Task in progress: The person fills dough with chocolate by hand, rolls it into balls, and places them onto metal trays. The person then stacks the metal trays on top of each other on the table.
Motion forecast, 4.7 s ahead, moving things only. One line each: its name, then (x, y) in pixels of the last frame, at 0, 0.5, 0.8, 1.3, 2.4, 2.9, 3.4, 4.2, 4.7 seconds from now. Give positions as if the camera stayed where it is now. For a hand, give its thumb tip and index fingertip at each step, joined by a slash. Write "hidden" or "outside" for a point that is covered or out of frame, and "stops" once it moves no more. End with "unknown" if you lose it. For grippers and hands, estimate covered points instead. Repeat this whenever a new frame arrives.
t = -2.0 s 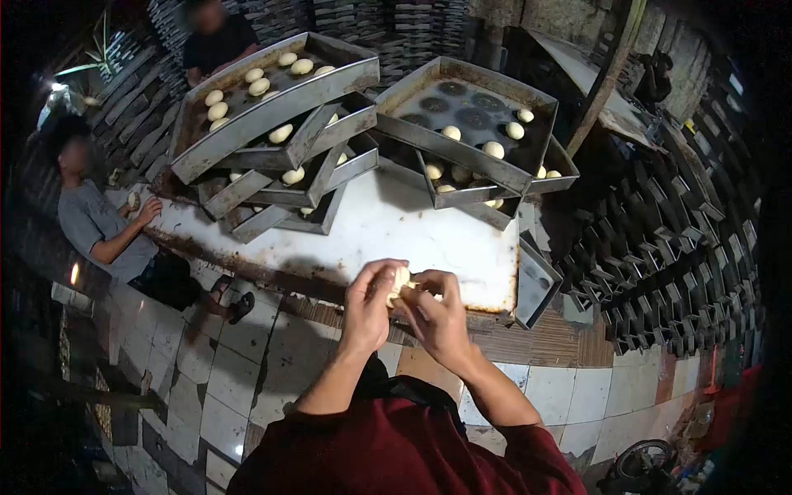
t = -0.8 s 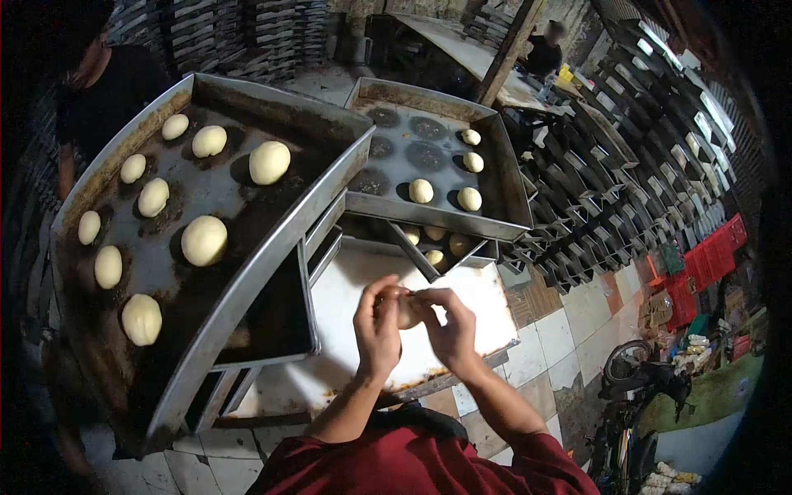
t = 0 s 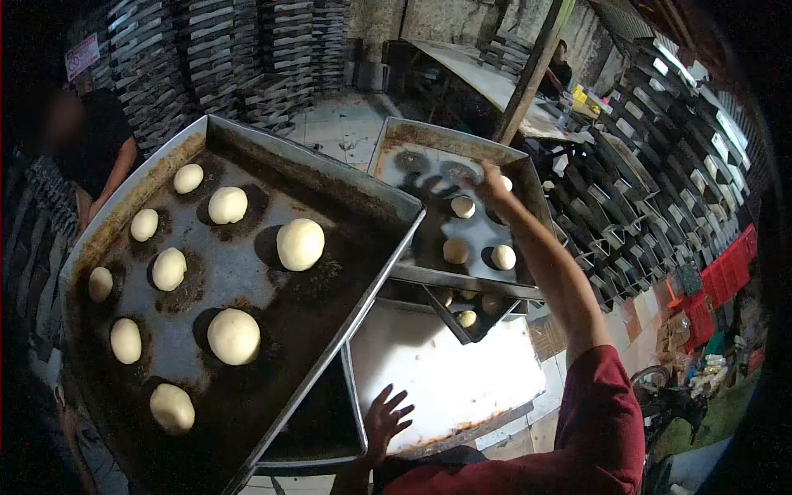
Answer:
pale dough ball: hidden hidden hidden (469, 442) (171, 488) (142, 435) (132, 406) (103, 443) (163, 490)
thin metal spatula: hidden hidden hidden hidden hidden hidden hidden (134, 410) (137, 442)
left hand: (397, 407)/(394, 388) (415, 419)/(424, 406) (432, 435)/(446, 421) (404, 474)/(435, 458) (169, 489)/(165, 478) (142, 442)/(143, 431) (127, 399)/(130, 392) (105, 449)/(99, 433) (167, 485)/(157, 470)
right hand: (467, 167)/(468, 160) (480, 220)/(484, 221) (471, 310)/(469, 305) (469, 441)/(482, 439) (157, 412)/(159, 405) (137, 390)/(130, 376) (129, 402)/(128, 393) (145, 427)/(131, 411) outside

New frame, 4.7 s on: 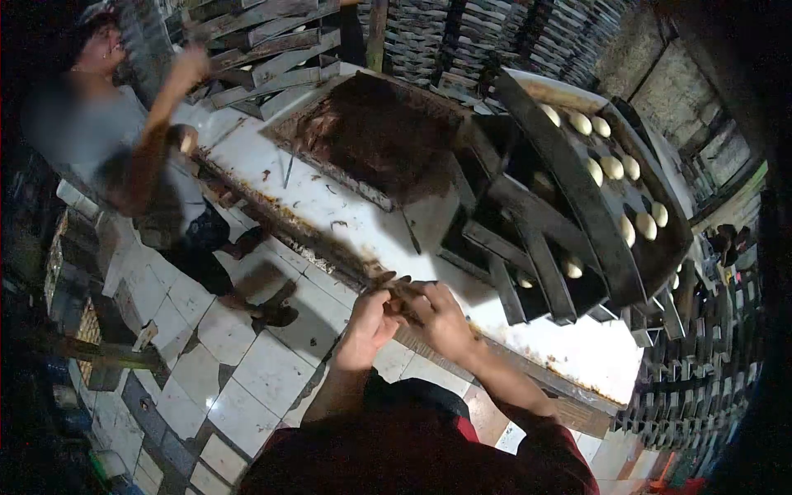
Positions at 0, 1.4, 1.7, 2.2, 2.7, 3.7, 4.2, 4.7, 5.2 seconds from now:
pale dough ball: (398, 295) (528, 486) (585, 493) (605, 457) (627, 368) (661, 351) (688, 298) (646, 250) (646, 250)
left hand: (393, 293)/(396, 271) (533, 489)/(540, 478) outside/(598, 487) (608, 461)/(615, 454) (634, 365)/(636, 358) (666, 350)/(667, 342) (661, 327)/(658, 332) (644, 320)/(641, 320) (638, 343)/(636, 348)
right hand: (405, 314)/(408, 295) outside/(539, 493) (593, 494)/(598, 487) (611, 460)/(614, 456) (626, 380)/(631, 374) (662, 366)/(664, 359) (684, 302)/(693, 288) (691, 241)/(680, 237) (642, 299)/(637, 300)

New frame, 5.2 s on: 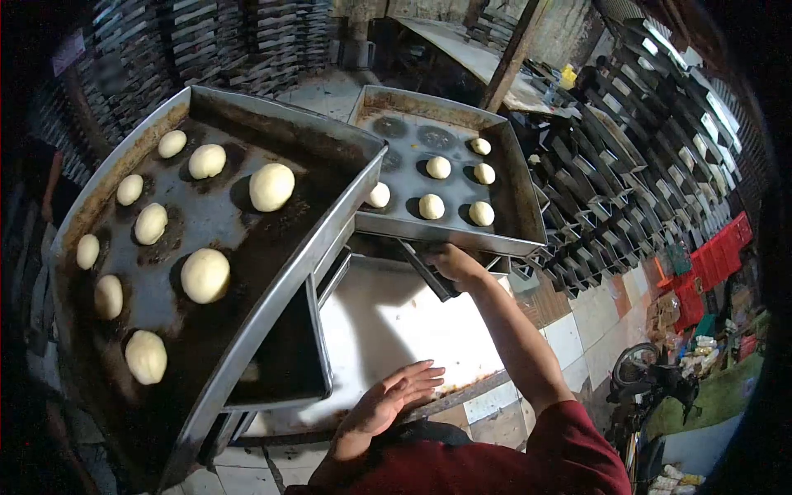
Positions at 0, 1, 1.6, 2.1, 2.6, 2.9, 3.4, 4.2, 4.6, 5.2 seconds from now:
pale dough ball: hidden (308, 478) (147, 435) (118, 418) (97, 402) (97, 416) (178, 468) outside outside outside
thin metal spatula: hidden hidden (127, 384) (113, 393) (99, 403) (124, 380) (121, 423) hidden hidden hidden
left hand: (405, 380)/(430, 363) (296, 483)/(306, 474) (145, 443)/(141, 434) (110, 421)/(114, 412) (91, 409)/(91, 401) (91, 429)/(88, 411) (165, 475)/(156, 451) outside outside outside
right hand: (425, 257)/(422, 259) outside (132, 384)/(127, 375) (117, 367)/(112, 356) (119, 409)/(102, 401) (140, 388)/(129, 379) (149, 452)/(161, 455) outside outside outside

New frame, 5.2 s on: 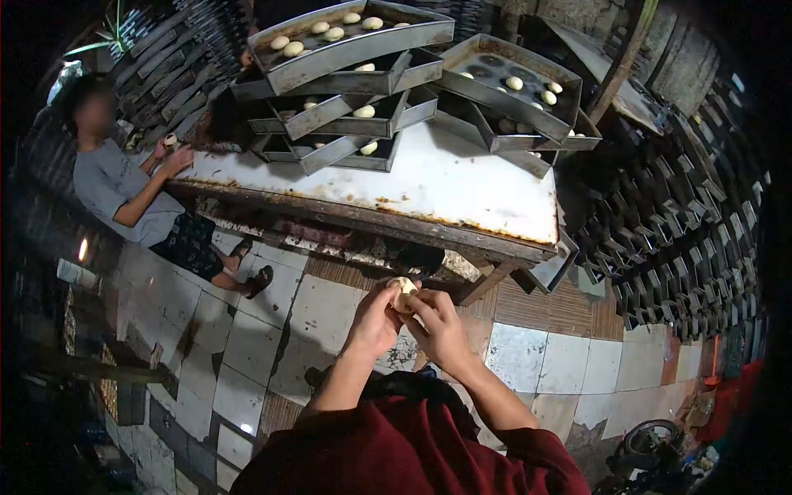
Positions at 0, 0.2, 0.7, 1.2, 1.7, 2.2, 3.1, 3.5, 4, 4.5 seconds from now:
pale dough ball: (403, 295) (400, 286) (343, 222) (380, 204) (467, 192) (485, 176) (481, 30) (481, 46) (480, 62) (480, 62)
left hand: (394, 285)/(402, 277) (395, 287)/(401, 272) (339, 218)/(340, 198) (376, 196)/(384, 185) (469, 189)/(470, 180) (475, 167)/(479, 165) (413, 109)/(436, 122) (399, 118)/(418, 134) (458, 172)/(474, 180) (393, 232)/(409, 232)
right hand: (413, 314)/(411, 300) (411, 308)/(417, 293) (354, 245)/(351, 228) (384, 219)/(391, 205) (481, 204)/(487, 201) (491, 181)/(496, 174) (484, 24)/(490, 32) (477, 24)/(479, 34) (508, 124)/(510, 126) (508, 129)/(509, 126)

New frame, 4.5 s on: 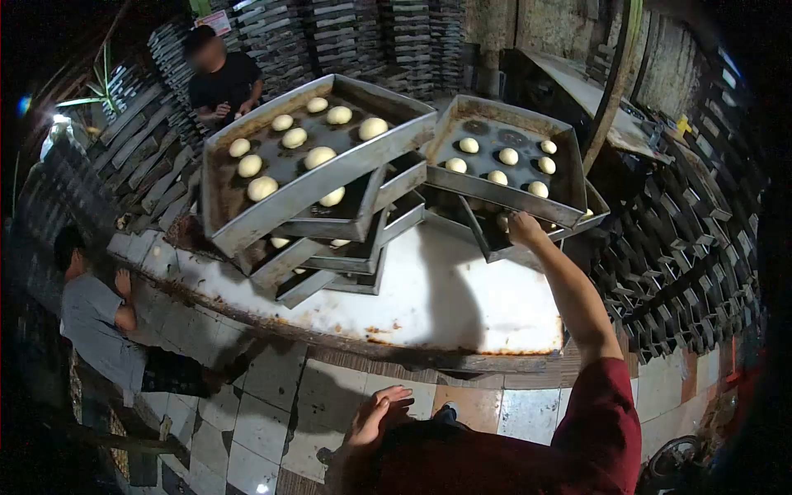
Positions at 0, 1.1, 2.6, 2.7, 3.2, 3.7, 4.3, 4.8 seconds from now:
pale dough ball: (505, 223) (189, 342) (167, 252) (172, 260) (180, 311) (214, 375) (342, 413) (405, 374)
thin metal spatula: hidden (216, 266) (248, 262) (222, 263) (234, 269) stops
left hand: (383, 399)/(401, 388) (192, 344)/(191, 336) (158, 256)/(167, 246) (163, 262)/(166, 252) (180, 315)/(184, 301) (209, 368)/(217, 365) (340, 415)/(342, 403) (403, 377)/(407, 363)
right hand: (507, 228)/(508, 223) (213, 282)/(220, 273) (235, 276)/(231, 266) (205, 259)/(202, 250) (178, 316)/(174, 306) (209, 392)/(203, 385) (341, 431)/(345, 424) (405, 392)/(412, 388)

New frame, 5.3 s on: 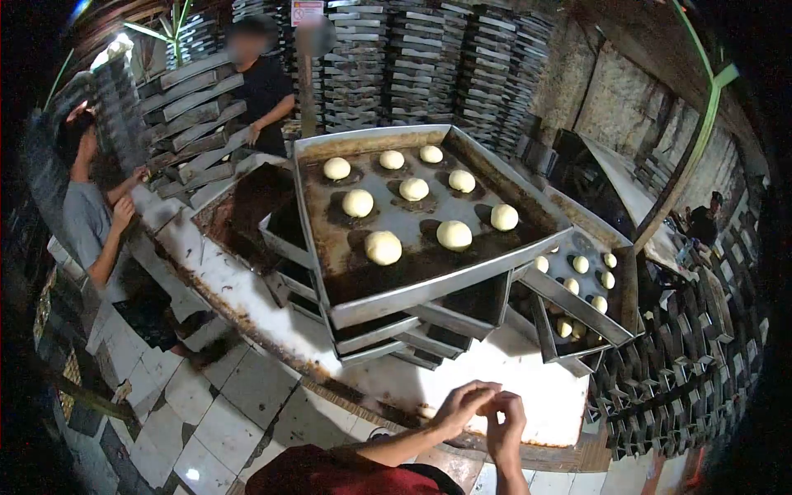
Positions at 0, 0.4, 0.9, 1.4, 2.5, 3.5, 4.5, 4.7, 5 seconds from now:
pale dough ball: (499, 421) (518, 388) (566, 405) (589, 330) (555, 220) (555, 220) hidden hidden hidden
pale dough ball: hidden hidden hidden hidden hidden (539, 432) (242, 419) (244, 403) (225, 349)
left hand: (490, 394)/(497, 388) (516, 384)/(518, 378) (570, 406)/(571, 392) (562, 327)/(578, 334) (520, 355)/(524, 361) (486, 443)/(509, 437) (265, 454)/(265, 441) (256, 414)/(254, 399) (225, 346)/(232, 343)
right hand: (491, 405)/(496, 400) (517, 405)/(524, 401) (568, 411)/(571, 409) (587, 336)/(598, 311) (588, 214)/(588, 209) (533, 444)/(542, 433) (239, 414)/(245, 409) (251, 318)/(259, 313) (257, 282)/(266, 271)

